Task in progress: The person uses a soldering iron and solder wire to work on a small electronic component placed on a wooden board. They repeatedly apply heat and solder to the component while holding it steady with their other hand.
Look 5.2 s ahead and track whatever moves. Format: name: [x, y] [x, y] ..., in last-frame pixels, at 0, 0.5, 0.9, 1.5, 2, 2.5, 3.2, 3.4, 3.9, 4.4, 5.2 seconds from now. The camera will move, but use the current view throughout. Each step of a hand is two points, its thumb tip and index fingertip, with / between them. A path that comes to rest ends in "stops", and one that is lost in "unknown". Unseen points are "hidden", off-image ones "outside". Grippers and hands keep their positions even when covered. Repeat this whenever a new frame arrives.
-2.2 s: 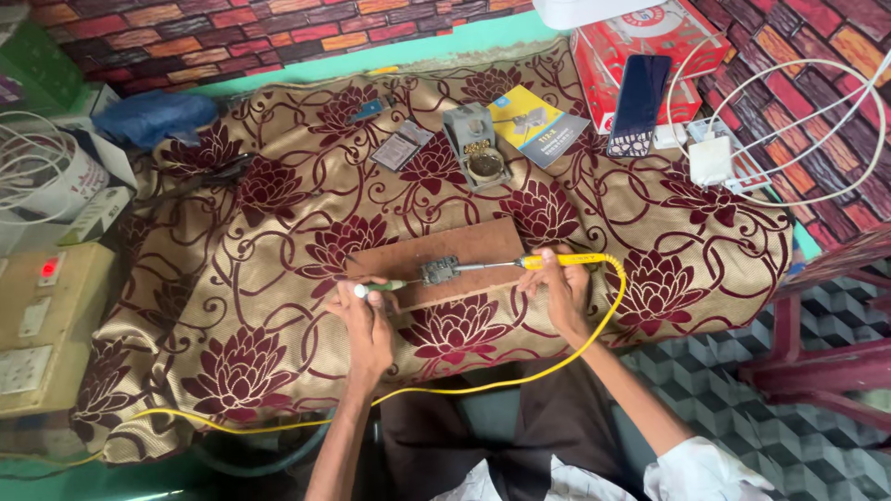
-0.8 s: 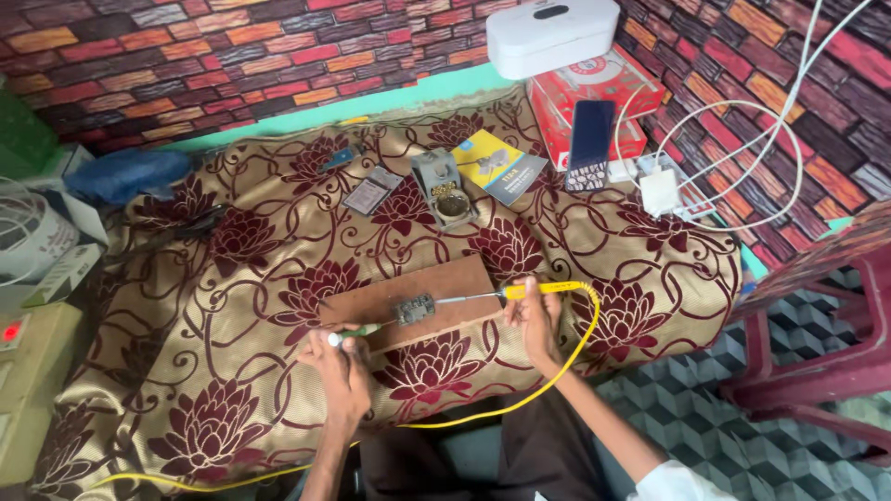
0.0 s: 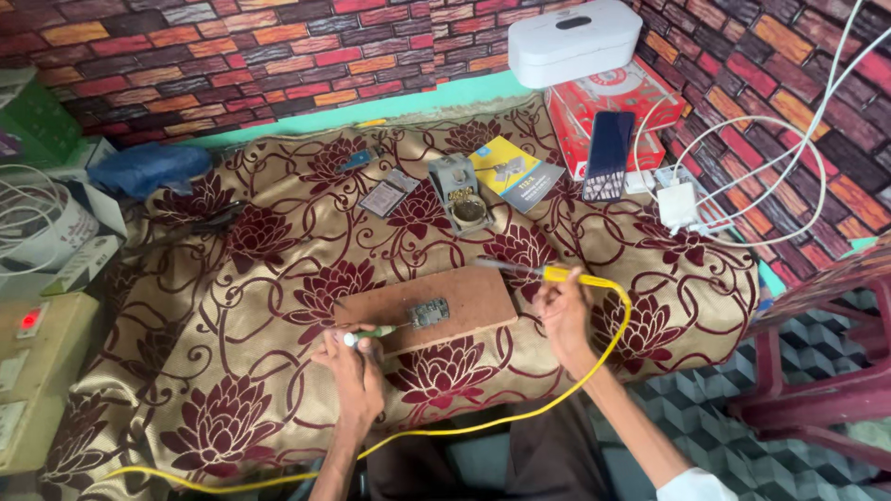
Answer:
yellow soldering iron: [554, 274] [519, 224] [512, 227] [547, 272] [529, 303] [529, 307] [519, 311] [524, 311] [532, 310] [522, 313] [507, 312]
left hand: [363, 340]/[373, 332] [370, 343]/[372, 334] [367, 346]/[372, 336] [368, 343]/[369, 331] [367, 344]/[372, 337] [366, 348]/[368, 342] [362, 351]/[368, 348] [364, 350]/[367, 348] [370, 350]/[369, 345] [367, 349]/[369, 340] [354, 351]/[355, 342]
right hand: [577, 268]/[555, 270] [526, 224]/[521, 215] [515, 233]/[511, 222] [574, 271]/[553, 267] [551, 295]/[531, 298] [550, 299]/[533, 300] [536, 305]/[522, 307] [543, 304]/[527, 306] [554, 297]/[538, 301] [539, 304]/[525, 308] [521, 299]/[510, 305]

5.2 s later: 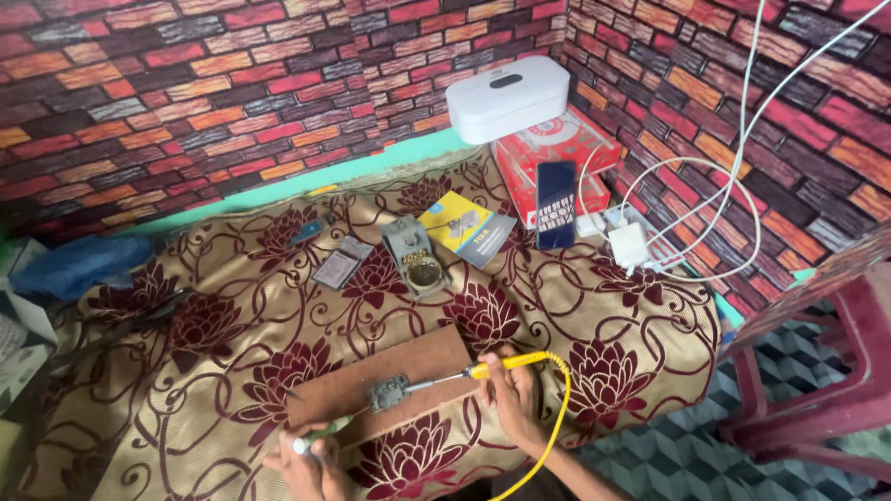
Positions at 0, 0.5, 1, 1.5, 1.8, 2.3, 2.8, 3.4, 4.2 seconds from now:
yellow soldering iron: [479, 370] [492, 285] [469, 283] [524, 322] [505, 356] [480, 371] [502, 356] [498, 358] [510, 367]
green screwdriver with white cap: [329, 430] [330, 428] [332, 430] [336, 422] [341, 420] [336, 426] [344, 409] [384, 403] [362, 399]
small circuit board: [388, 392] [388, 392] [388, 392] [388, 392] [388, 392] [388, 392] [388, 392] [411, 389] [413, 385]
left hand: [316, 440]/[318, 428] [321, 442]/[317, 427] [322, 442]/[329, 431] [330, 432]/[333, 419] [331, 430]/[334, 421] [329, 431]/[332, 421] [333, 418]/[316, 398] [376, 409]/[379, 398] [356, 412]/[356, 395]
right hand: [491, 355]/[481, 362] [502, 287]/[496, 277] [471, 289]/[468, 278] [542, 321]/[525, 316] [524, 345]/[509, 348] [492, 363]/[484, 366] [518, 342]/[503, 345] [518, 347]/[501, 349] [525, 352]/[515, 364]

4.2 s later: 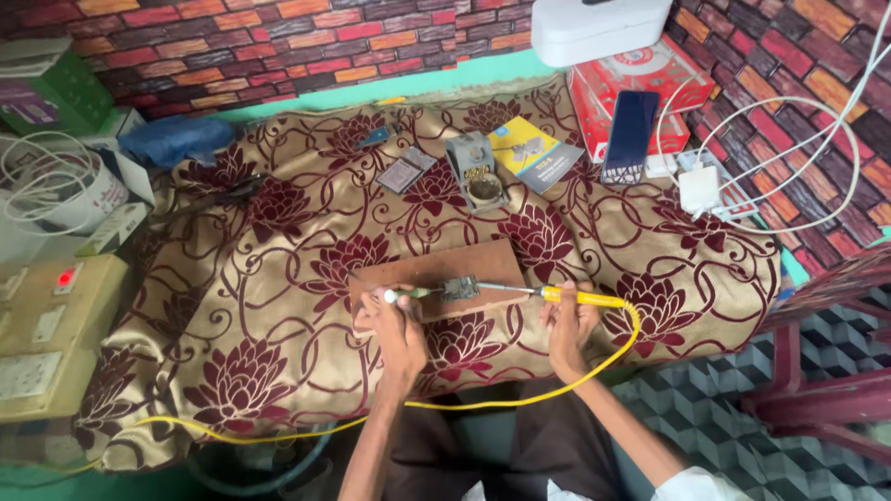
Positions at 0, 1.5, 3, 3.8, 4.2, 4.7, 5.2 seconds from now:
yellow soldering iron: [551, 294] [553, 283] [554, 228] [554, 293] stops
left hand: [406, 304]/[407, 290] [412, 320]/[413, 300] [405, 320]/[405, 299] [405, 320]/[404, 301] [404, 319]/[404, 307] [406, 321]/[410, 309] [403, 319]/[405, 303]
right hand: [569, 282]/[556, 292] [566, 269]/[562, 280] [564, 230]/[561, 222] [573, 283]/[564, 293] [571, 285]/[565, 294] [575, 281]/[568, 293] [571, 286]/[571, 303]

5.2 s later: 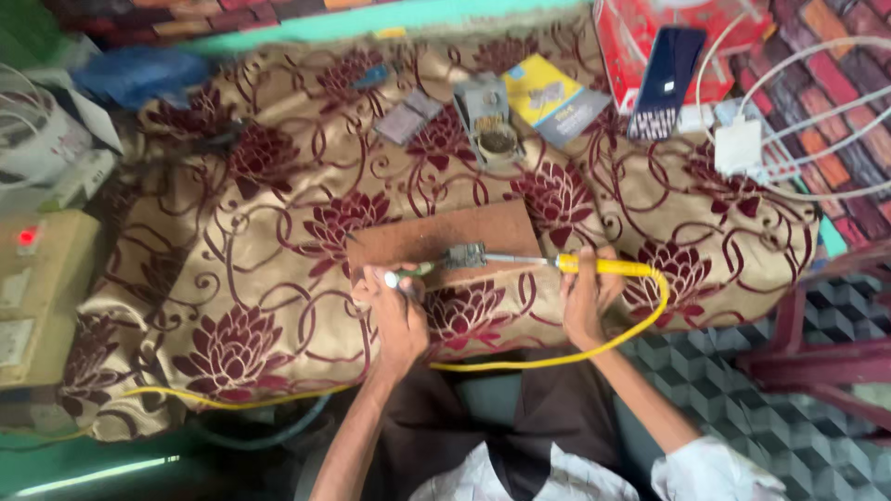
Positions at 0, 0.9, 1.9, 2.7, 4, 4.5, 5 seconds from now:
yellow soldering iron: [568, 263] [560, 249] [559, 248] [553, 247] [543, 262] [546, 270] [547, 259]
green screwdriver with white cap: [414, 271] [428, 275] [429, 265] [433, 266] [422, 260] [407, 262] [420, 252]
small circuit board: [465, 256] [463, 258] [473, 253] [481, 247] [471, 243] [464, 249] [464, 251]
left hand: [406, 284]/[408, 267] [417, 280]/[423, 272] [424, 292]/[422, 258] [421, 287]/[428, 263] [412, 282]/[419, 255] [402, 266]/[408, 258] [414, 280]/[414, 252]
right hand: [585, 250]/[583, 268] [584, 238]/[575, 252] [579, 237]/[564, 242] [572, 237]/[562, 243] [562, 255]/[560, 270] [563, 268]/[555, 279] [565, 251]/[561, 262]

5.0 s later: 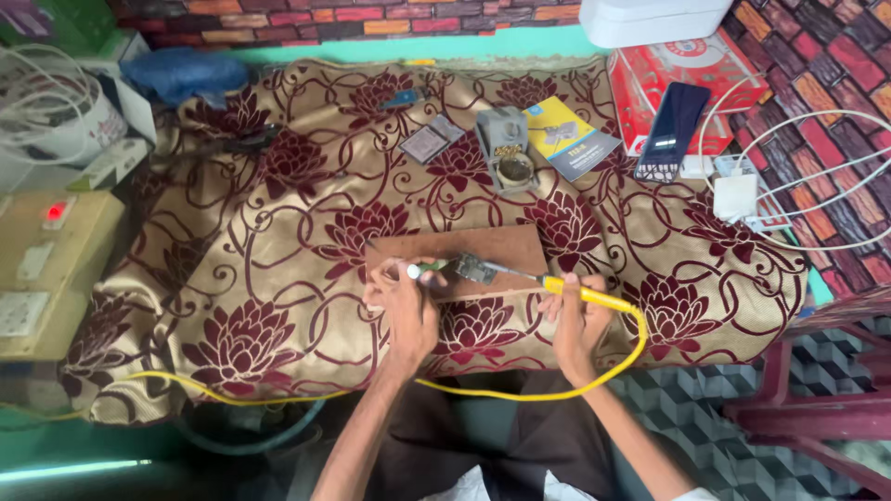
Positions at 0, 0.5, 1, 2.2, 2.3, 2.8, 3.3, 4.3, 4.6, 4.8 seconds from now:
yellow soldering iron: [553, 284] [543, 282] [570, 194] [555, 274] [551, 281] [547, 279] stops
green screwdriver with white cap: [432, 266] [430, 275] [422, 280] stops
left hand: [423, 293]/[426, 265] [420, 287]/[424, 277] [419, 288]/[422, 277] [414, 288]/[415, 282] [415, 293]/[414, 285] [415, 294]/[414, 283] [419, 298]/[422, 285] stops
right hand: [570, 278]/[565, 288] [561, 278]/[552, 288] [573, 199]/[575, 187] [583, 271]/[562, 267] [576, 273]/[554, 270] [567, 274]/[549, 275] [564, 273]/[551, 278] [556, 269]/[549, 281] stops

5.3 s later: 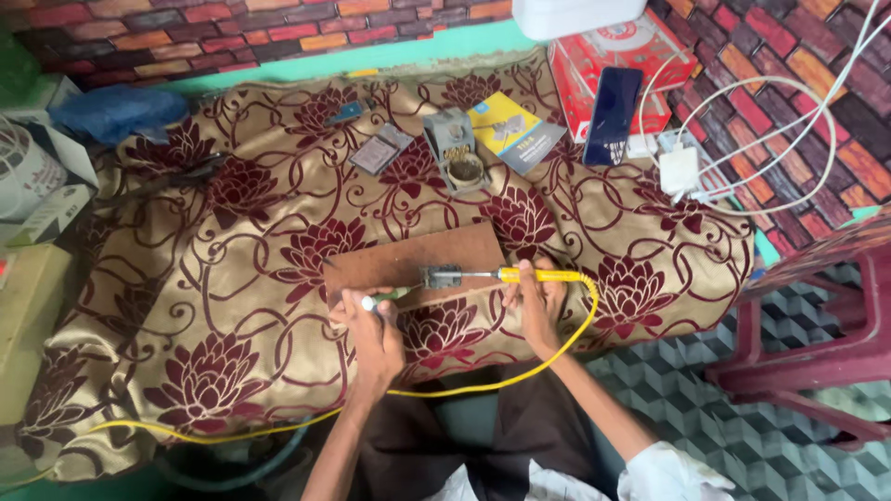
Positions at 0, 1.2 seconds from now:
yellow soldering iron: [510, 274] [513, 190]
right hand: [524, 263]/[522, 278] [522, 192]/[517, 181]

